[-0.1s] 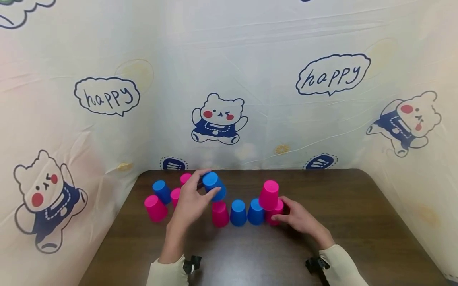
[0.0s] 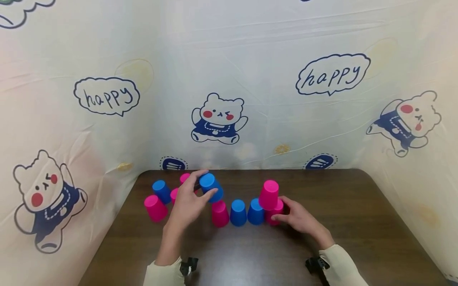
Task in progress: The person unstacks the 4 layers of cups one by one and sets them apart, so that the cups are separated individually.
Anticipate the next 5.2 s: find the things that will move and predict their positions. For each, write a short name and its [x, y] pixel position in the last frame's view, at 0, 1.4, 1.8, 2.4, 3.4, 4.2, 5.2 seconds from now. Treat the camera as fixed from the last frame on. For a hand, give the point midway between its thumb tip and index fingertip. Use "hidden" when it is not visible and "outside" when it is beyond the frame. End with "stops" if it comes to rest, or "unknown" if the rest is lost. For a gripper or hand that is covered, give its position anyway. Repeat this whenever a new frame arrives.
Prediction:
blue plastic cup: [211, 188] [167, 214] [167, 217] stops
left hand: [204, 181] [159, 208] [159, 211] [162, 211] [163, 212] [161, 197] [245, 188]

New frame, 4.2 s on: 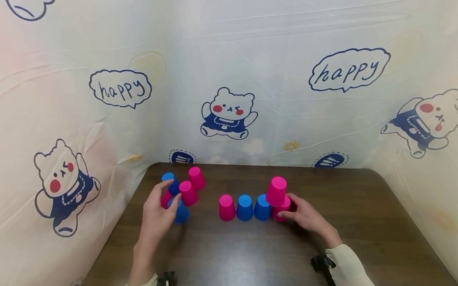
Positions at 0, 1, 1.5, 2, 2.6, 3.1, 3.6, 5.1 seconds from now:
pink plastic cup: [276, 191] [276, 191] [276, 191] [279, 190] [275, 187] [267, 188] [239, 193] [151, 214]
left hand: [170, 189] [253, 184] [271, 184] [277, 187] [273, 185] [264, 184] [236, 189] [142, 211]

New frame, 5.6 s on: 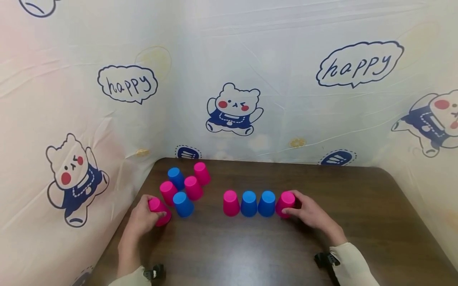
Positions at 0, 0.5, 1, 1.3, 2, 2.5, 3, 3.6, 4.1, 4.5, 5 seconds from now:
left hand: [151, 208] [153, 209] [149, 202] [146, 196] [169, 188] [197, 187] [217, 189] [228, 195] [227, 200] [227, 201] [224, 195]

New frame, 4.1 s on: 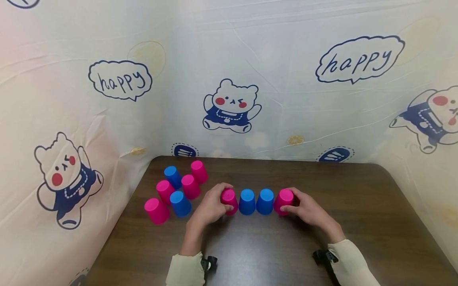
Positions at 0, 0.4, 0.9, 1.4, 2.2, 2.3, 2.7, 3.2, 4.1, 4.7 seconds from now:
pink plastic cup: [230, 202] [229, 202] [227, 197] [220, 188] [215, 181] stops
left hand: [225, 199] [225, 200] [222, 193] [214, 183] [208, 177] [208, 177] [208, 177] [208, 175] [225, 174] [242, 190]

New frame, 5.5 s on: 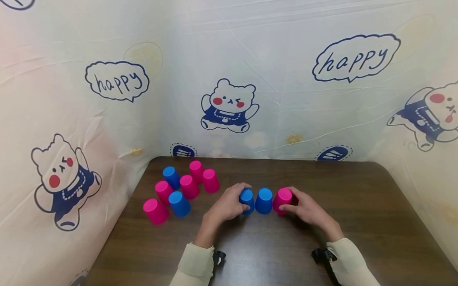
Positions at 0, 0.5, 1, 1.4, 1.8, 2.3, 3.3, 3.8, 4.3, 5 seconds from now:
blue plastic cup: [246, 202] [241, 199] [222, 194] [210, 194] [204, 195] stops
left hand: [244, 197] [238, 195] [218, 189] [205, 188] [198, 189] [197, 191] [198, 191] [202, 179] [213, 174] [245, 187]

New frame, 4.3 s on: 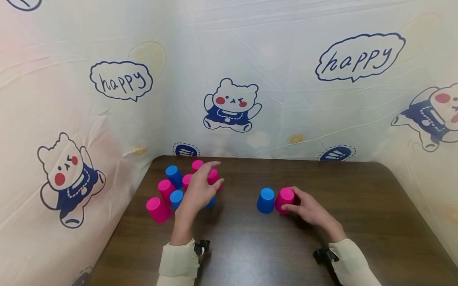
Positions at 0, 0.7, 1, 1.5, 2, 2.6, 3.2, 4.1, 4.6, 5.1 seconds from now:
blue plastic cup: [266, 200] [266, 200] [266, 200] [266, 200] [267, 201] [265, 201] [254, 199] [222, 205] [194, 210] [194, 211]
left hand: [215, 173] [248, 186] [257, 190] [265, 195] [266, 196] [264, 196] [253, 194] [219, 200] [189, 204] [188, 205]

